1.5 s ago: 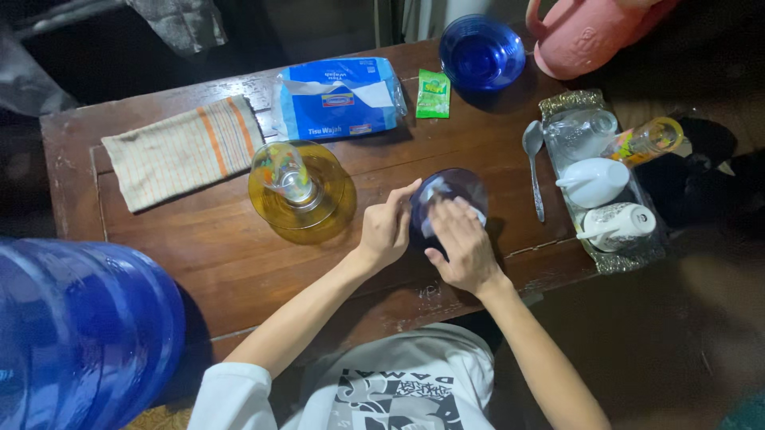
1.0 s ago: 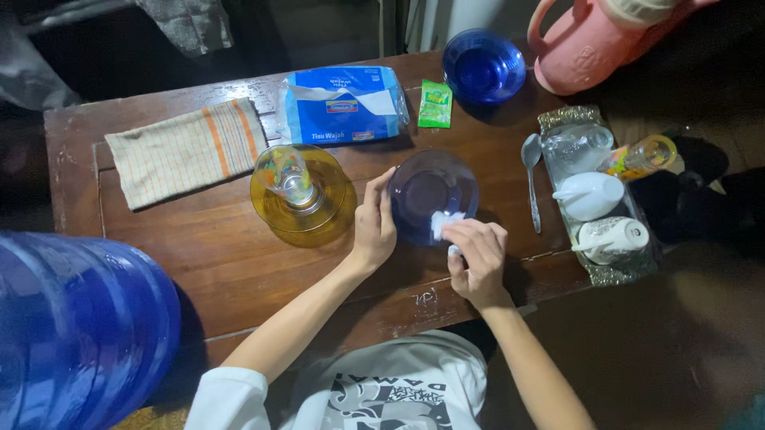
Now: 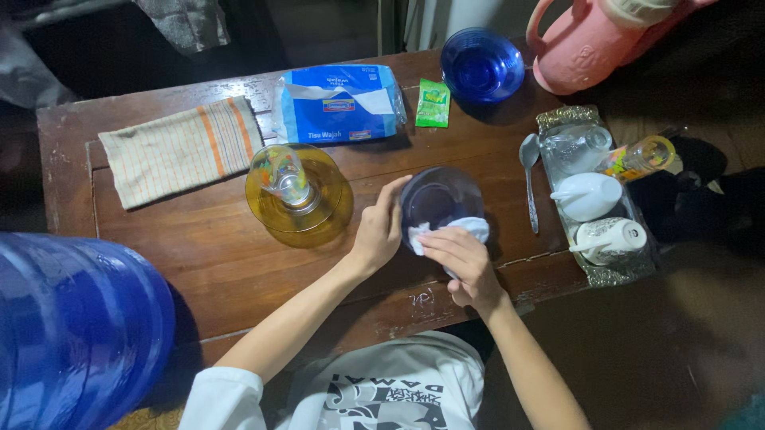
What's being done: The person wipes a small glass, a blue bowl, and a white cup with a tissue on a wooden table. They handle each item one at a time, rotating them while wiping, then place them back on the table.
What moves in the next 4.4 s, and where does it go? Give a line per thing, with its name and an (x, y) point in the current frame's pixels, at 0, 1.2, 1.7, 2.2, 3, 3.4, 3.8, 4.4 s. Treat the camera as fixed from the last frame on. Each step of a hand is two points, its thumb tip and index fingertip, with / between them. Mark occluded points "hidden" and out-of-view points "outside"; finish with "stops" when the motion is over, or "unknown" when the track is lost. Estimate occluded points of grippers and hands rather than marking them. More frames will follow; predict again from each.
blue glass bowl: (441, 208) (435, 202) (444, 214) (427, 197) (443, 214) (433, 197) (448, 209) (438, 201)
crumpled white tissue: (448, 233) (470, 226) (460, 206) (452, 224) (455, 213) (453, 224) (470, 216) (467, 221)
left hand: (399, 203)/(404, 176) (389, 190)/(395, 172) (405, 203)/(413, 180) (380, 185)/(388, 167) (406, 204)/(413, 179) (384, 189)/(388, 166) (407, 210)/(412, 181) (388, 191)/(393, 169)
right hand: (450, 283)/(426, 249) (440, 277)/(430, 241) (416, 263)/(429, 204) (422, 276)/(424, 227) (420, 250)/(436, 197) (436, 255)/(435, 221) (425, 255)/(447, 196) (432, 249)/(442, 217)

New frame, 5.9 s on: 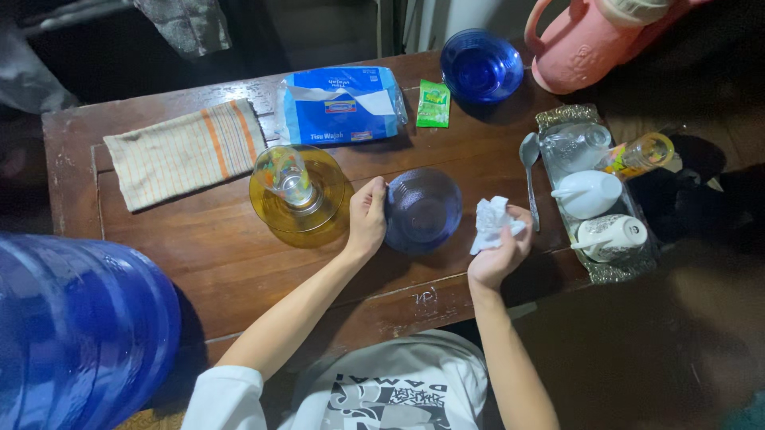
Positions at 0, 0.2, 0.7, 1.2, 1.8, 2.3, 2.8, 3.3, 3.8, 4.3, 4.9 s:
crumpled white tissue: (494, 223) (463, 211) (448, 197) (420, 194) (423, 228) (460, 240) (465, 210) (458, 204) (425, 189) (415, 223) (450, 230)
left hand: (381, 181)/(390, 200) (385, 183)/(395, 199) (388, 197)/(393, 205) (378, 184)/(388, 207) (375, 181)/(387, 206) (378, 179)/(389, 205) (389, 181)/(394, 203) (387, 181)/(393, 202) (384, 181)/(394, 203) (381, 182)/(388, 207) (392, 182)/(400, 199)
right hand: (504, 227)/(506, 208) (466, 221)/(460, 206) (432, 216)/(448, 178) (406, 226)/(410, 188) (430, 254)/(407, 233) (463, 228)/(454, 218) (466, 202)/(458, 181) (454, 200)/(463, 188) (416, 213)/(415, 182) (417, 253)/(401, 233) (451, 251)/(448, 225)

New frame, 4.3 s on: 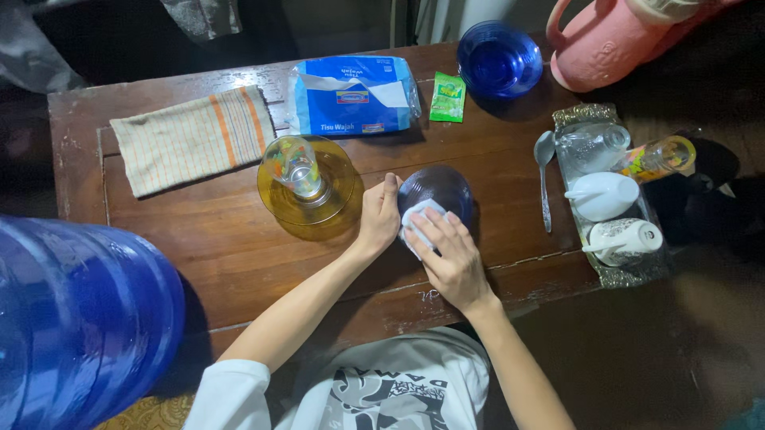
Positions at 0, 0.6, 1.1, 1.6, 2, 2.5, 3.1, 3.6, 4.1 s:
crumpled white tissue: (423, 220) (458, 228) (430, 187) (463, 204) (460, 193) (423, 205) (448, 236) (465, 200) (443, 213)
left hand: (390, 176)/(395, 201) (401, 177)/(407, 194) (401, 176)/(409, 195) (397, 178)/(403, 198) (396, 175)/(400, 198) (392, 176)/(399, 198) (392, 170)/(404, 192) (395, 173)/(408, 184) (396, 172)/(409, 180)
right hand: (424, 251)/(409, 229) (458, 249)/(457, 223) (419, 214)/(420, 186) (454, 227)/(468, 194) (469, 224)/(460, 182) (408, 241)/(404, 208) (431, 278)/(435, 240) (445, 238)/(465, 191) (423, 258)/(427, 212)

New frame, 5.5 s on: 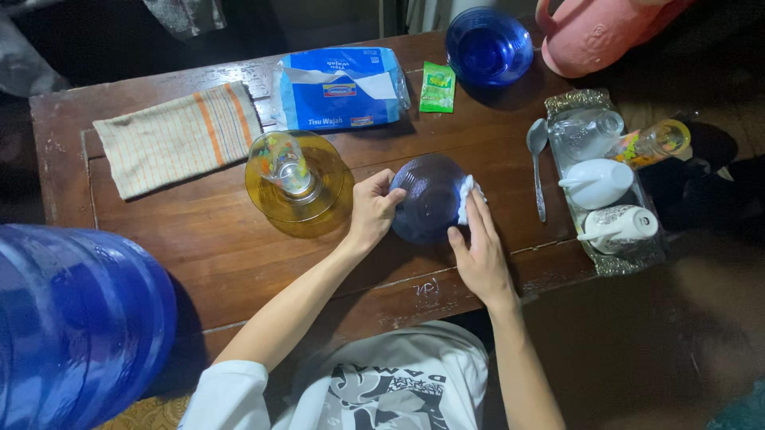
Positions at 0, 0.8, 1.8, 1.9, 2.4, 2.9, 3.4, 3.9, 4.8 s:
blue glass bowl: (429, 198) (432, 207) stops
crumpled white tissue: (467, 198) (421, 217) (460, 205) (460, 219) (464, 189) (432, 198) (464, 186) (473, 201) (436, 232)
left hand: (407, 186)/(398, 195) (388, 174)/(395, 194) (406, 182)/(400, 195) (406, 181)/(399, 196) (420, 194)/(408, 197) (414, 185)/(398, 199) (415, 185)/(401, 199) (412, 180)/(400, 198) (404, 174)/(399, 196)
right hand: (449, 228)/(469, 189) (402, 261)/(400, 224) (427, 240)/(465, 197) (423, 256)/(464, 214) (427, 228)/(462, 183) (398, 243)/(410, 204) (442, 212)/(460, 176) (447, 228)/(467, 192) (408, 278)/(417, 233)

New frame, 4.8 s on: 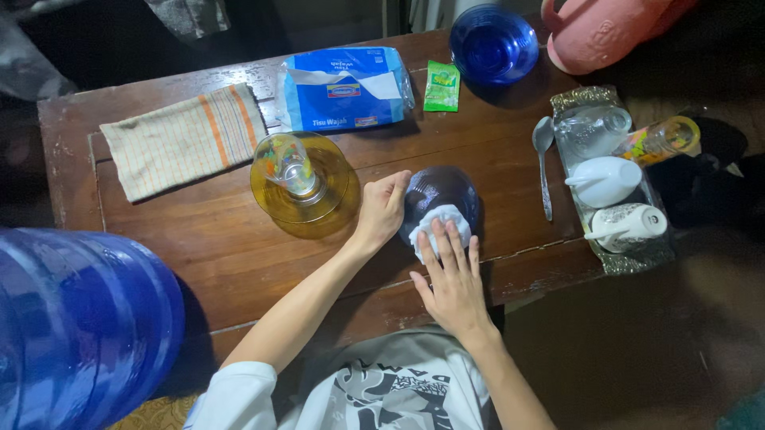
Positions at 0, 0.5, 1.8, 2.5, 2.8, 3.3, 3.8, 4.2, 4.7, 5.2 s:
crumpled white tissue: (440, 231) (454, 182) (443, 185) (439, 184) (429, 203) (446, 183) (470, 230) (448, 189) (443, 240) (464, 193)
left hand: (407, 173)/(402, 195) (411, 173)/(404, 193) (409, 179)/(400, 197) (415, 185)/(401, 198) (415, 187)/(404, 200) (416, 186)/(401, 199) (413, 183)/(400, 196) (411, 185)/(400, 199) (410, 181)/(403, 199) (409, 174)/(410, 195)
right hand: (413, 277)/(421, 231) (418, 226)/(450, 175) (407, 236)/(424, 187) (407, 229)/(423, 189) (404, 253)/(409, 215) (424, 218)/(439, 177) (439, 259)/(471, 219) (411, 228)/(431, 186) (417, 287)/(425, 246) (440, 231)/(461, 185)

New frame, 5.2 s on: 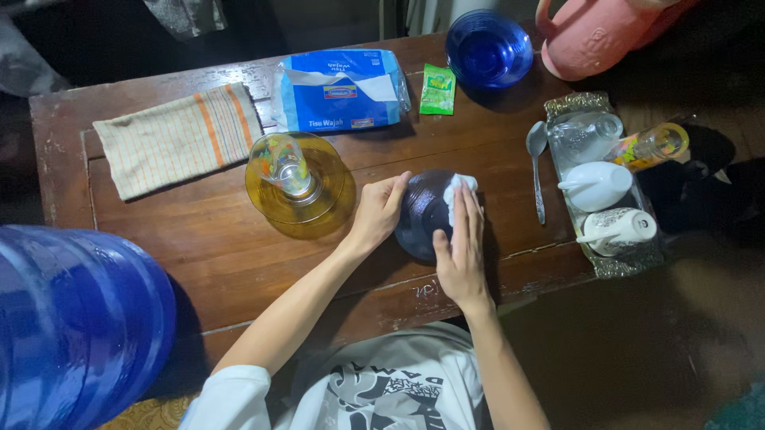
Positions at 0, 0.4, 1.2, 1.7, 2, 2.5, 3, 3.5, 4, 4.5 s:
crumpled white tissue: (460, 195) (452, 187) (437, 189) (470, 218) (445, 187) (473, 218) (428, 195) (440, 242) (462, 202) (439, 185)
right hand: (437, 232)/(457, 187) (436, 218)/(446, 180) (411, 238)/(427, 189) (445, 245)/(469, 204) (417, 226)/(437, 183) (444, 243)/(469, 207) (394, 244)/(405, 203) (416, 289)/(422, 249) (427, 243)/(455, 197) (409, 225)/(426, 184)

